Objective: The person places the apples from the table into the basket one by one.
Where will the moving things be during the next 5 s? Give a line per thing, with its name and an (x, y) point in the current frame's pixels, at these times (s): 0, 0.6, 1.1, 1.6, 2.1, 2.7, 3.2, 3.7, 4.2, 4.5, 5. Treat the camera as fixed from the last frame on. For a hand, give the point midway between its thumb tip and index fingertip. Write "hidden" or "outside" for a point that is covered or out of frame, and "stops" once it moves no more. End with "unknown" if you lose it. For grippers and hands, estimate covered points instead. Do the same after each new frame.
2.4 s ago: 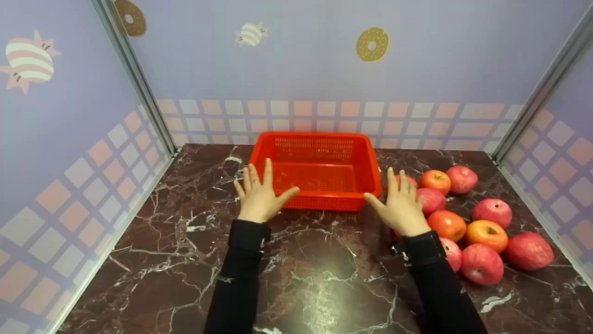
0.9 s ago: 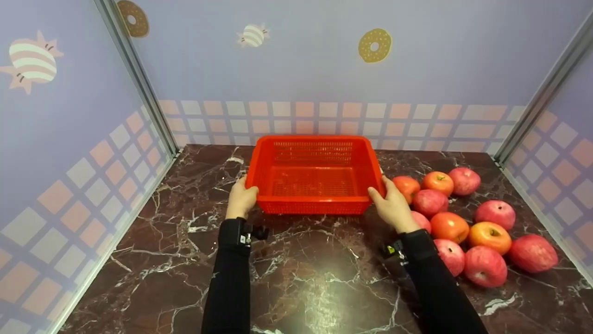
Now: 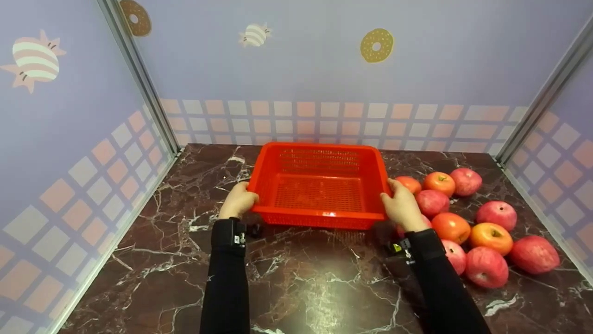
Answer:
red plastic basket: (319, 186) (320, 195) (319, 204) stops
pinkish-red apple: (452, 256) (452, 256) (452, 256) (452, 256) (452, 256) (452, 256) (452, 256) (452, 256) (435, 253) stops
left hand: (253, 192) (252, 198) (249, 209) (248, 210) (252, 192) (253, 197) stops
right hand: (383, 181) (386, 190) (388, 200) (389, 204) (387, 205) (386, 204) (400, 206) (425, 236) (425, 248) (423, 250) (418, 253)

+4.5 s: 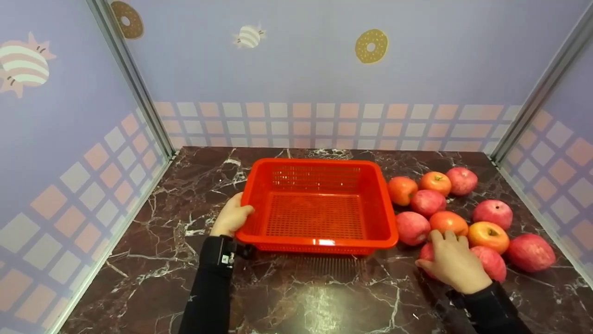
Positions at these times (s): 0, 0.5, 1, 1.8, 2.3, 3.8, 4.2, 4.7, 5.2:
pinkish-red apple: (433, 257) (432, 257) (433, 256) (433, 248) (427, 224) (358, 219) (354, 220) (352, 224) (351, 228)
right hand: (421, 250) (416, 254) (417, 252) (420, 242) (416, 217) (344, 213) (339, 214) (340, 218) (339, 220)

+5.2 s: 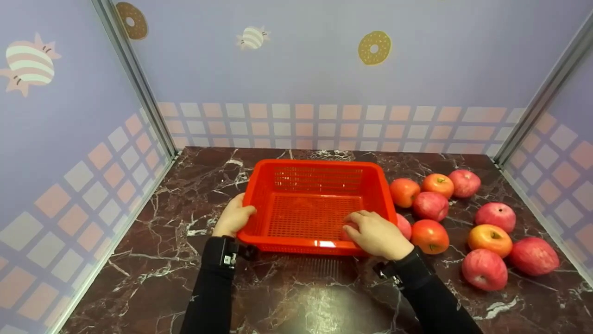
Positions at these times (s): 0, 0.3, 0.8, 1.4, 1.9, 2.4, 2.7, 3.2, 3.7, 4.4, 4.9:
right hand: (341, 221) (342, 220) (342, 220) (343, 218) (343, 217) (344, 216) (350, 210) (385, 191) (402, 199) (391, 213) (379, 222)

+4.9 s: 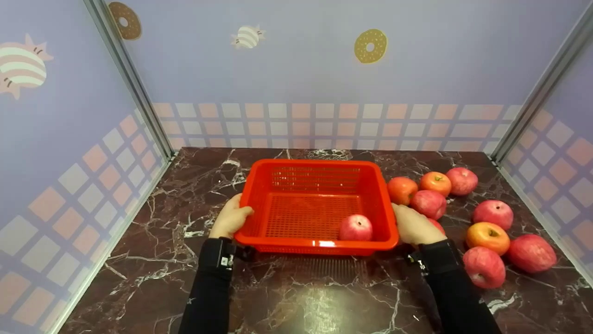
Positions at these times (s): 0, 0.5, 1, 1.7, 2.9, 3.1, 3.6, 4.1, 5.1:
pinkish-red apple: (400, 224) (400, 220) (400, 216) (403, 207) (411, 197) (412, 195) (406, 193) (394, 195) (341, 219)
right hand: (377, 221) (375, 217) (385, 211) (390, 203) (401, 193) (401, 191) (397, 187) (381, 190) (328, 215)

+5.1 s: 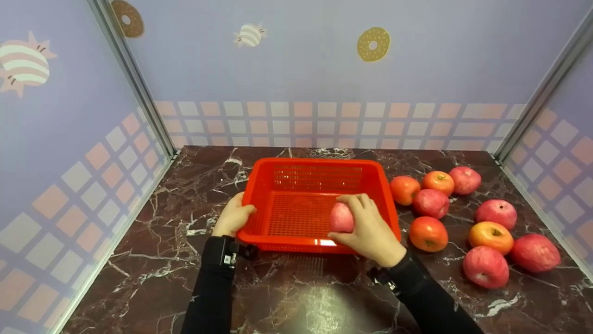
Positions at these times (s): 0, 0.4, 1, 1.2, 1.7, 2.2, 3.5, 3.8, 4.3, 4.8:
pinkish-red apple: (344, 218) (334, 219) (327, 223) (326, 225) stops
right hand: (331, 214) (320, 214) (314, 217) (315, 217) (313, 218) (313, 220) (332, 208) (350, 196) (396, 186) (419, 203)

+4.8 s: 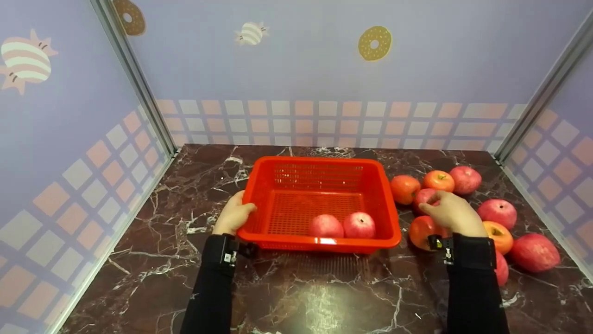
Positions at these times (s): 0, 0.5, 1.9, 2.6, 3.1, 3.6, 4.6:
orange-red apple: (425, 233) (422, 233) (414, 230) (413, 228) (414, 224) (418, 210) (380, 195)
right hand: (419, 202) (414, 218) (395, 226) (397, 223) (397, 217) (403, 199) (367, 184)

